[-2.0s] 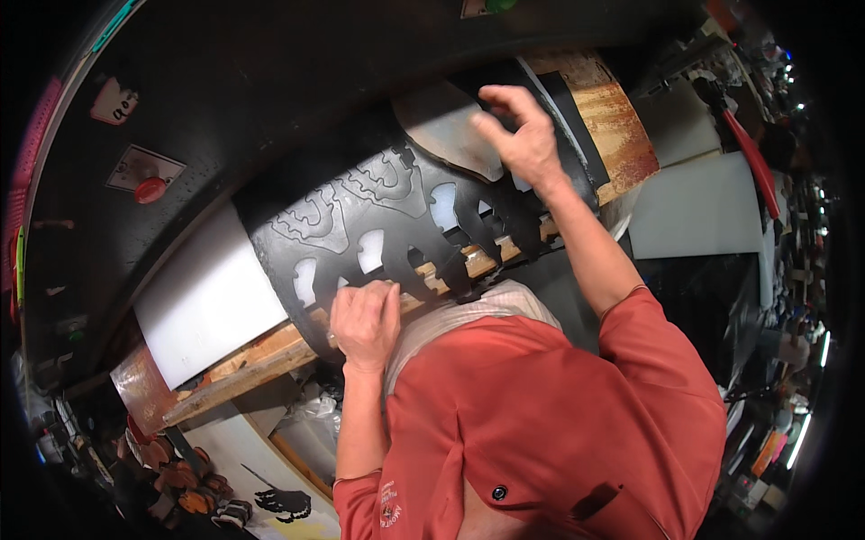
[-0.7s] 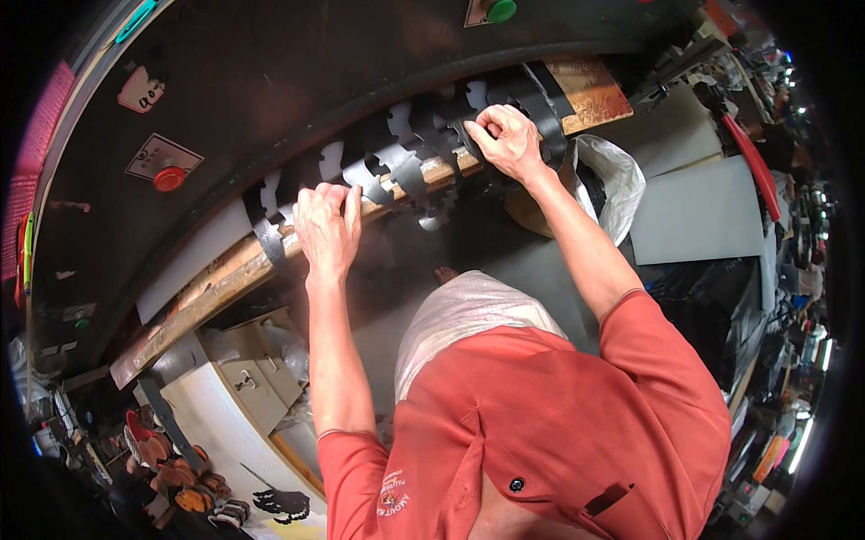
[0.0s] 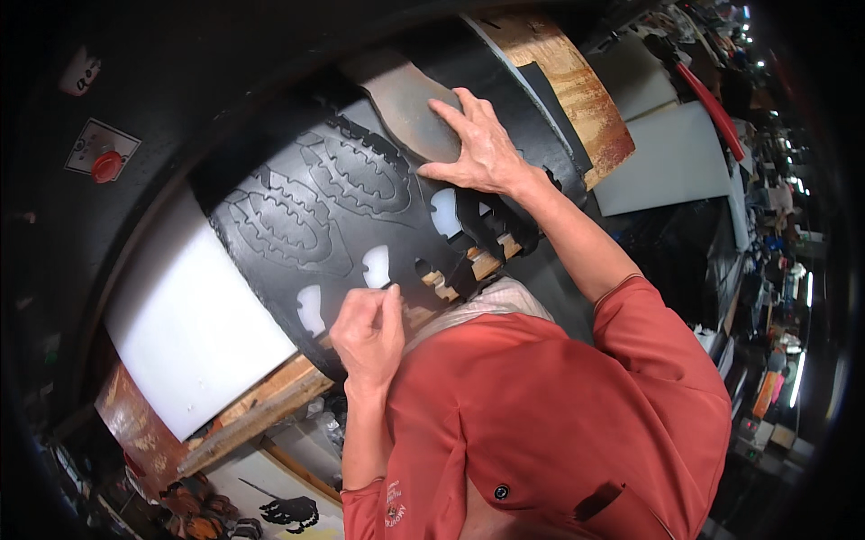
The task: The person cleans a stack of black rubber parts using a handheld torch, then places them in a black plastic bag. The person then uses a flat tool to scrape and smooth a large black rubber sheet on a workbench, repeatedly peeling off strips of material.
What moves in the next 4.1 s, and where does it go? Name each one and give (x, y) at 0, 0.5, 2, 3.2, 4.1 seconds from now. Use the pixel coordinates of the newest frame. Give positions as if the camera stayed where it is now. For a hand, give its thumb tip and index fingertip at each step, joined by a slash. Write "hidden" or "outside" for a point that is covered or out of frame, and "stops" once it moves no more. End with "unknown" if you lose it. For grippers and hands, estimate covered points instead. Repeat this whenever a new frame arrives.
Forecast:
large black rubber sheet: (378, 196) (377, 178) (409, 183) (424, 203) (441, 196)
sole-shaped metal cutting die: (408, 103) (438, 97) (475, 95) hidden hidden
white plastic cutting board: (196, 317) (196, 317) (202, 317) (201, 367) (213, 376)
worn wooden base board: (581, 94) (581, 94) (595, 105) (633, 146) (630, 153)
left hand: (408, 294)/(403, 297) (415, 177)/(382, 138) (430, 271)/(420, 249) (425, 245)/(427, 258) (422, 238)/(416, 247)
right hand: (436, 173)/(441, 106) (473, 127)/(450, 78) (548, 156)/(558, 175) (560, 99)/(555, 99) (506, 195)/(505, 191)

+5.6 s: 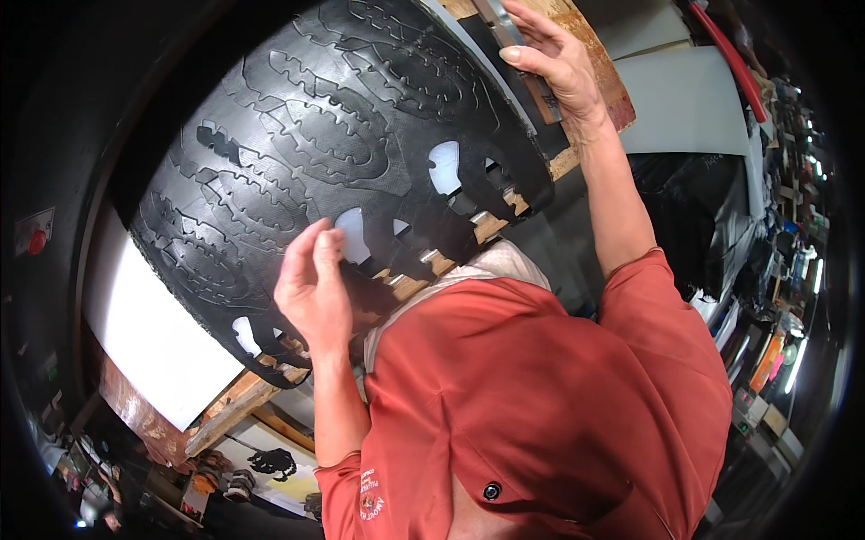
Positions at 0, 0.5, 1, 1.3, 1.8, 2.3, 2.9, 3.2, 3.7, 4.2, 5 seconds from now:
large black rubber sheet: (331, 169) (331, 169) (337, 157) (302, 189) (269, 227) (276, 221) (314, 198) stops
sole-shaped metal cutting die: (518, 47) (537, 57) stops
bunch of black rubber sole cutouts: hidden hidden hidden hidden (209, 251) (205, 237) (212, 223) (186, 219) (238, 119) outside (254, 173)
left hand: (322, 231)/(319, 216) (448, 149)/(444, 142) (462, 147)/(472, 138) (362, 212)/(366, 190) (199, 313)/(188, 312) (185, 296)/(187, 275) (216, 262)/(220, 252) (206, 274)/(210, 256) (188, 301)/(203, 285) (184, 316)/(171, 313) (222, 242)/(235, 216)
right hand: (490, 8)/(496, 10) (511, 113)/(517, 82) (490, 127)/(496, 101) (505, 108)/(500, 102) (279, 243)/(267, 228) (210, 289)/(211, 268) (206, 227)/(215, 232) (196, 279)/(193, 247) (210, 107)/(244, 122) outside (270, 223)/(263, 194)

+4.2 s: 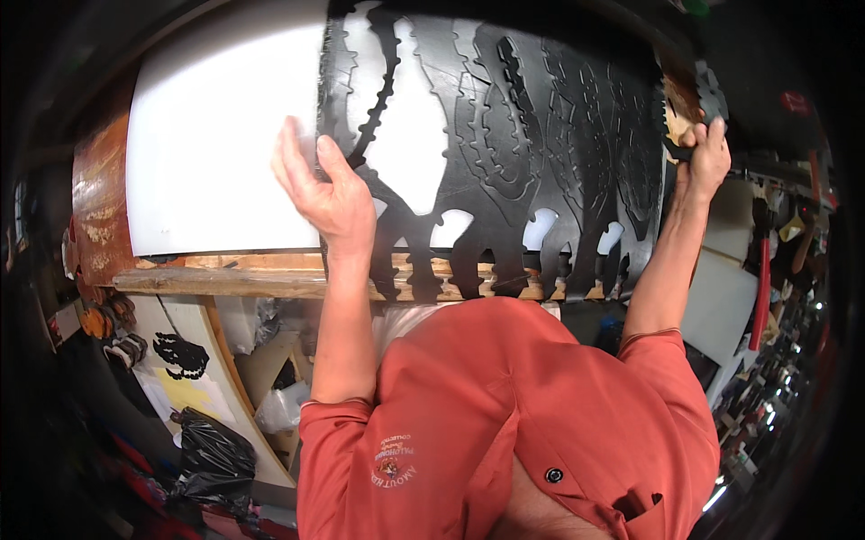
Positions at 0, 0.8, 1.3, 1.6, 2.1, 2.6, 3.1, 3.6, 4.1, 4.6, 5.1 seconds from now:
bunch of black rubber sole cutouts: (703, 108) (481, 108) (510, 114) (499, 108) (494, 94) (718, 164) (565, 136) (552, 127) (573, 136) (605, 127) (565, 113)
notched U-shaped black rubber strip: hidden hidden hidden hidden (480, 151) (444, 116) (475, 124) stops
left hand: (320, 141)/(303, 123) (450, 128)/(458, 121) (538, 166)/(510, 141) (500, 153)/(493, 140) (482, 147)/(484, 140) (429, 137)/(413, 116) (564, 228)/(565, 180) (552, 169)/(528, 154) (552, 177)/(530, 148) (580, 164)/(548, 146) (563, 141)/(566, 143)
right hand: (712, 116)/(695, 113) (483, 156)/(496, 132) (526, 135)/(512, 151) (516, 138)/(520, 137) (509, 138)/(517, 142) (738, 162)/(725, 161) (574, 182)/(580, 173) (560, 183)/(576, 169) (591, 169)/(586, 171) (626, 150)/(613, 159) (566, 167)/(587, 170)

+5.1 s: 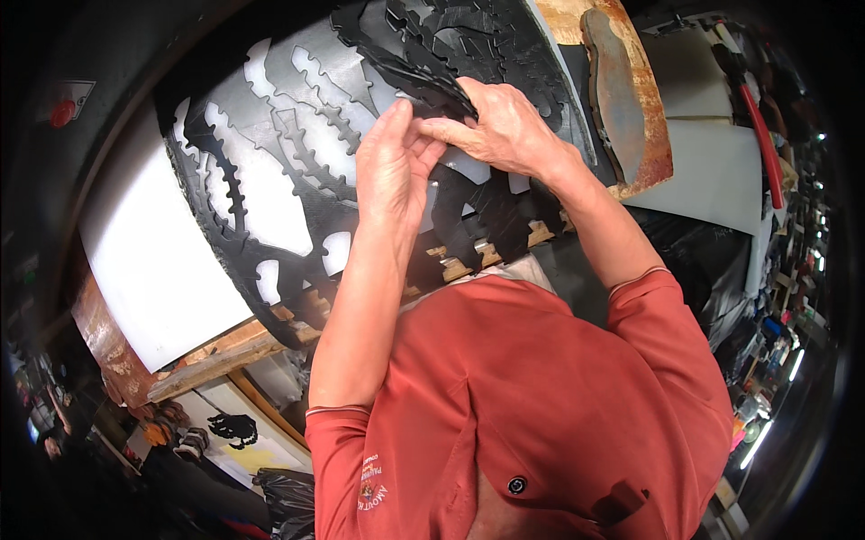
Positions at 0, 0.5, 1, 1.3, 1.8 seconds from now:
bunch of black rubber sole cutouts: (412, 67) (548, 49) (641, 72) (529, 84) (522, 86)
notched U-shaped black rubber strip: hidden (397, 114) (426, 105) (407, 94) (407, 94)
left hand: (405, 104)/(416, 100) (370, 123)/(376, 125) (442, 143)/(421, 100) (493, 121)/(461, 113) (478, 86)/(482, 84)
right hand: (426, 126)/(464, 110) (554, 9)/(553, 39) (624, 47)/(629, 57) (525, 99)/(534, 87) (507, 113)/(522, 88)

